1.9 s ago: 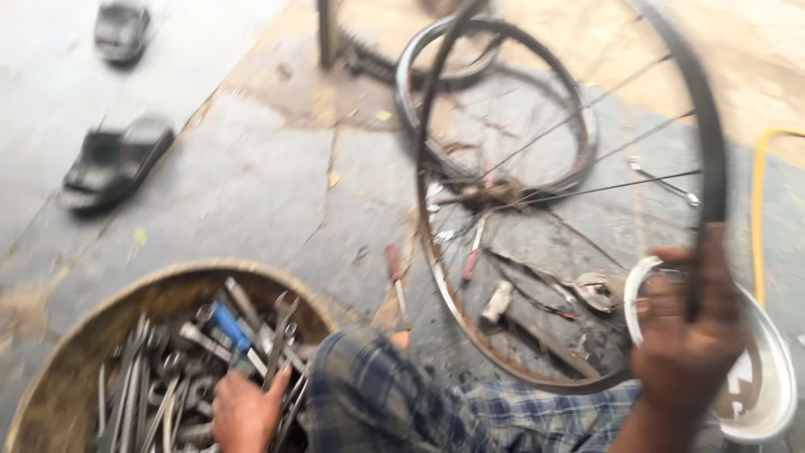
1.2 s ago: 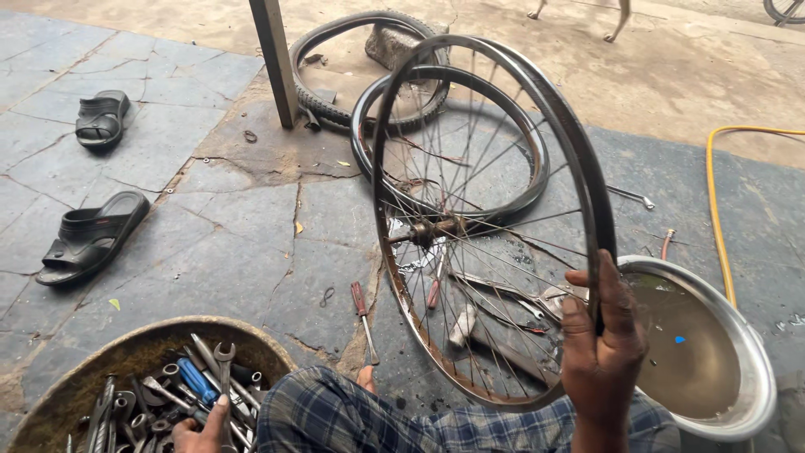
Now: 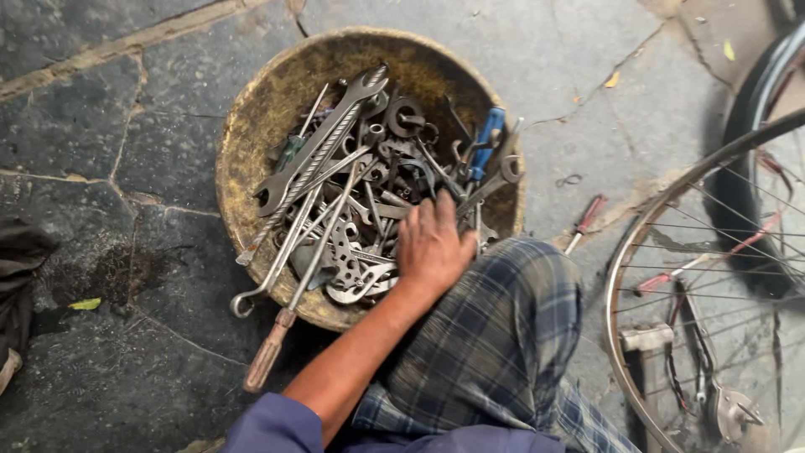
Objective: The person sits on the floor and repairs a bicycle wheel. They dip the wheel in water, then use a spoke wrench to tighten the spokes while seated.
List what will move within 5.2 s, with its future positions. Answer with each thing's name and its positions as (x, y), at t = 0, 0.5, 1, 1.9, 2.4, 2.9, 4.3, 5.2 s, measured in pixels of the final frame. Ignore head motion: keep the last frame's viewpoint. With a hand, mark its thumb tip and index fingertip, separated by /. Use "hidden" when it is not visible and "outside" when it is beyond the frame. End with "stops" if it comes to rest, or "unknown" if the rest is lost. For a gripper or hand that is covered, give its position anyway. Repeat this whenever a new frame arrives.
left hand: (474, 236)/(440, 191) (458, 187)/(434, 181) (427, 141)/(393, 128) (417, 73)/(428, 104) (449, 92)/(440, 113) (402, 56)/(420, 79) (445, 90)/(441, 62) (425, 69)/(429, 55)

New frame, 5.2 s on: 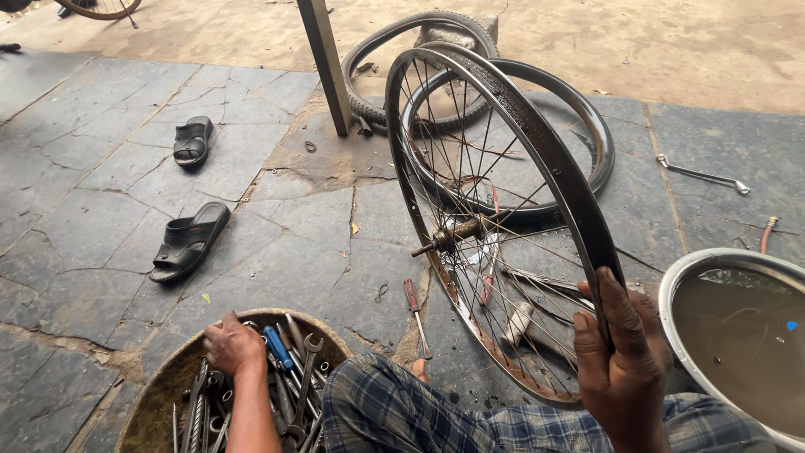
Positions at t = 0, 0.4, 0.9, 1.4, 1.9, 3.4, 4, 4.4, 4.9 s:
spoked bicycle wheel without tire: (493, 226) (488, 227) (493, 244) (538, 260) (506, 225) (450, 155) (469, 239) (481, 243) (443, 244)
small round metal spoke wrench: hidden (241, 299) (477, 367) (614, 387) (549, 337) (530, 324) (557, 334) (565, 338) (593, 349)
left hand: (239, 329)/(235, 321) (247, 304)/(243, 307) (483, 382)/(472, 373) (638, 404)/(603, 393) (516, 295)/(533, 240) (418, 293)/(389, 276) (450, 217)/(419, 187) (458, 241)/(427, 209) (405, 247)/(374, 215)
right hand: (580, 318)/(603, 272) (576, 318)/(598, 274) (541, 387)/(563, 322) (602, 407)/(651, 373) (567, 324)/(550, 323) (538, 313)/(530, 313) (571, 323)/(554, 322) (570, 335)/(565, 326) (592, 340)/(571, 330)

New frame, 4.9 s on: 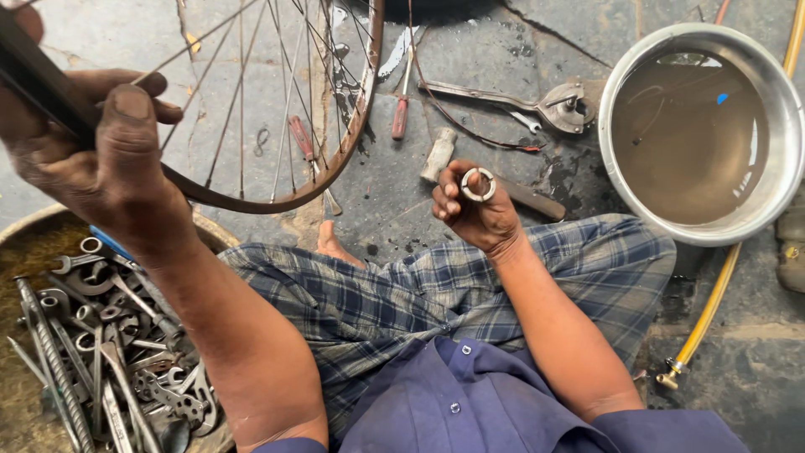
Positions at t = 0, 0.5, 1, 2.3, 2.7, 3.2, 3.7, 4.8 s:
spoked bicycle wheel without tire: (226, 82) (221, 72) (214, 39) outside outside outside (261, 6) outside
small round metal spoke wrench: (478, 185) (417, 207) (310, 182) (292, 201) (295, 195) (295, 221) (296, 246) (318, 245)
left hand: (138, 102)/(44, 44) (174, 98)/(62, 31) (214, 118)/(113, 51) (248, 137)/(136, 53) (229, 96)/(261, 73) (304, 129)/(311, 100) (299, 135)/(314, 106) (294, 131)/(312, 105)
right hand: (477, 174)/(454, 167) (418, 199)/(404, 193) (311, 176)/(299, 163) (290, 182)/(285, 182) (288, 191)/(311, 197) (308, 224)/(312, 227) (299, 234)/(316, 234) (323, 246)/(301, 234)

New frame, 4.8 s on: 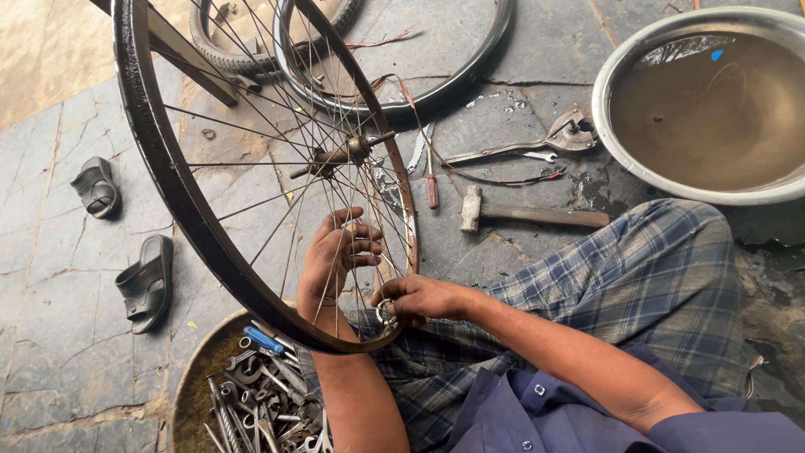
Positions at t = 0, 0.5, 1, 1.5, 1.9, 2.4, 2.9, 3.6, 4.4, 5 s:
spoked bicycle wheel without tire: (283, 157) (263, 179) (278, 175) (275, 178) (276, 178) (275, 173) (271, 174) (296, 214) (294, 233) (301, 232)
small round metal spoke wrench: (386, 312) (396, 294) (399, 295) (397, 296) (395, 297) (396, 296) (396, 294) (399, 301) (391, 305) (403, 294)
left hand: (347, 231)/(358, 212) (327, 236)/(337, 221) (330, 236)/(342, 220) (330, 236)/(341, 223) (331, 235)/(340, 223) (331, 234)/(342, 220) (330, 229)/(342, 217) (347, 222)/(357, 210) stops
right hand: (388, 311)/(373, 307) (398, 294)/(384, 288) (398, 294)/(386, 290) (400, 295)/(386, 290) (399, 296)/(385, 291) (399, 294)/(385, 290) (397, 293)/(385, 288) (402, 301)/(387, 292) (391, 305)/(374, 292) (405, 284)/(395, 280)

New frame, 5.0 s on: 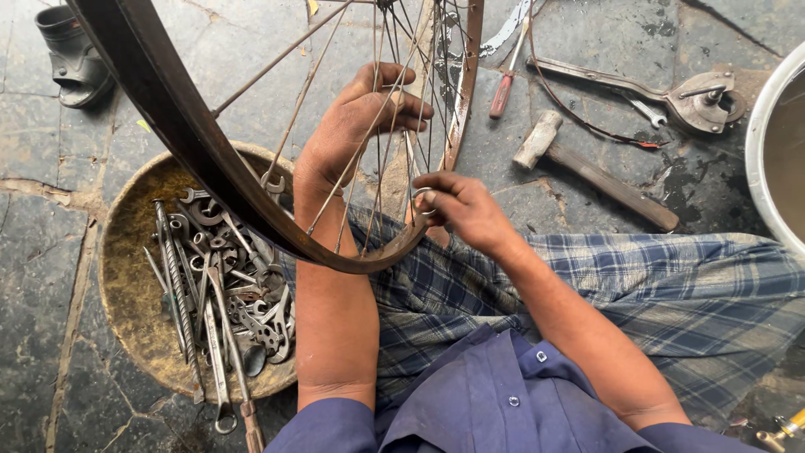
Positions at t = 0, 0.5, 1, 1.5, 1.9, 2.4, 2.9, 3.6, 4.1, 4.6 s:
spoked bicycle wheel without tire: (321, 82) (325, 75) (339, 77) (343, 76) (339, 63) outside outside outside outside outside
small round metal spoke wrench: (423, 201) (414, 205) (412, 205) (405, 206) (402, 205) (408, 199) (398, 206) (409, 209) (406, 226) hidden
left hand: (396, 100)/(409, 75) (407, 95)/(416, 73) (407, 93)/(414, 70) (402, 91)/(408, 68) (396, 91)/(406, 68) (386, 75)/(404, 66) (349, 121)/(370, 102) (390, 219)/(411, 223) (392, 227)/(410, 230) (422, 223)/(350, 148)
right hand: (431, 192)/(417, 181) (413, 207)/(413, 193) (403, 212)/(413, 201) (401, 202)/(421, 205) (394, 203)/(412, 190) (397, 198)/(409, 188) (389, 203)/(409, 212) (400, 203)/(396, 216) (412, 228)/(381, 190) (385, 219)/(384, 200)

